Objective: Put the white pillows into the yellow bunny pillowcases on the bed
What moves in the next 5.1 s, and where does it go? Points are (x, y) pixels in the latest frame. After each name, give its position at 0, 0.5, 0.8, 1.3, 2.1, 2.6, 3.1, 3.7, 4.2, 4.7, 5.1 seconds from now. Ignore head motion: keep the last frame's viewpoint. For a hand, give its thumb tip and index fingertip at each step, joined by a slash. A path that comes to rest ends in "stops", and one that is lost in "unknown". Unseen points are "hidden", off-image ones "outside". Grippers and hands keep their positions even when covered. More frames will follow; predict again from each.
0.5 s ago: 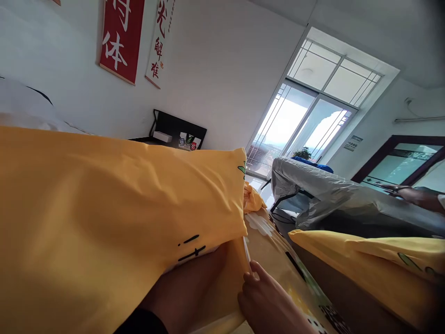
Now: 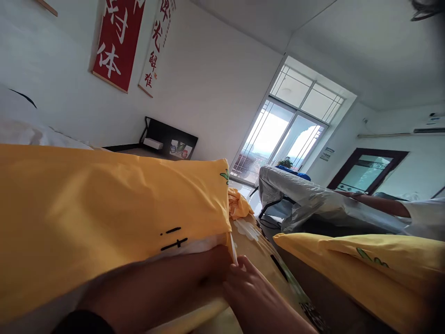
pillow in yellow bunny pillowcase: (125, 227) (113, 259) (142, 248) (184, 239) (180, 235) (183, 236) (170, 231) (162, 229) (162, 233) (165, 237) (165, 234)
right hand: (231, 302)/(227, 303) (197, 237)/(204, 237) (209, 209)/(217, 211) (235, 231)/(240, 240) (203, 223)/(205, 212) (245, 235)/(242, 236) (192, 215)/(187, 213) (139, 208)/(139, 209) (133, 204)/(133, 211) (132, 207)/(130, 211) (137, 205)/(132, 206)

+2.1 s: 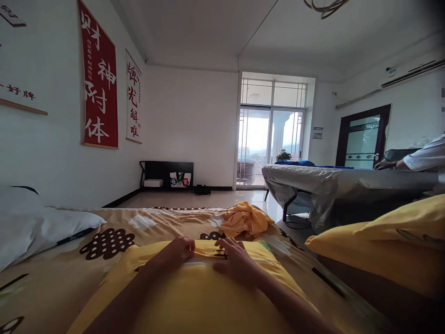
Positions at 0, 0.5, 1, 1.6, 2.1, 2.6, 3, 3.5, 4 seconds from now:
pillow in yellow bunny pillowcase: (198, 292) (202, 290) (179, 293) (165, 290) (164, 295) (171, 301) (170, 297) (168, 303) (169, 295)
left hand: (187, 258)/(187, 259) (141, 268)/(133, 277) (142, 268)/(138, 268) (142, 263)/(139, 269) (143, 260)/(137, 269) (127, 272)/(126, 275) (131, 273)/(130, 274) (132, 274)/(127, 280) (126, 267)/(120, 278)
right hand: (219, 266)/(218, 250) (272, 262)/(271, 264) (203, 263)/(198, 262) (146, 275)/(146, 276) (138, 272)/(140, 280) (138, 276)/(137, 282) (143, 272)/(138, 274) unknown

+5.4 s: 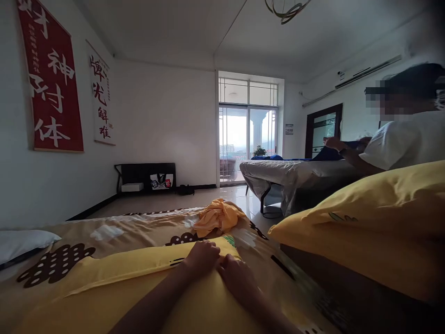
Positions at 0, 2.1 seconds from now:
pillow in yellow bunny pillowcase: (153, 297) (148, 288)
right hand: (222, 264)/(224, 267) (198, 225)/(197, 213)

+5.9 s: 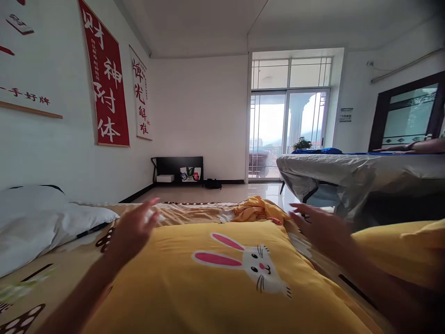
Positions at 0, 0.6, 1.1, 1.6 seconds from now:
pillow in yellow bunny pillowcase: (219, 278) (219, 278) (216, 295) (222, 301)
left hand: (155, 219)/(156, 207) (179, 258)/(180, 244) (107, 298)/(111, 293) unknown

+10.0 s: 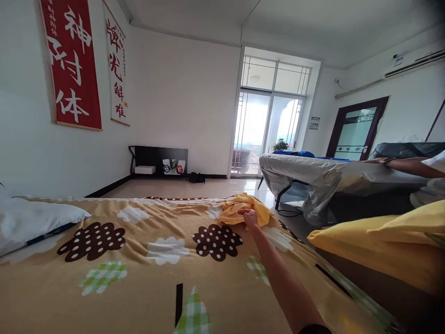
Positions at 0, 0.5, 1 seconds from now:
right hand: (237, 210)/(238, 208) (261, 224)/(257, 219) (254, 196)/(253, 192)

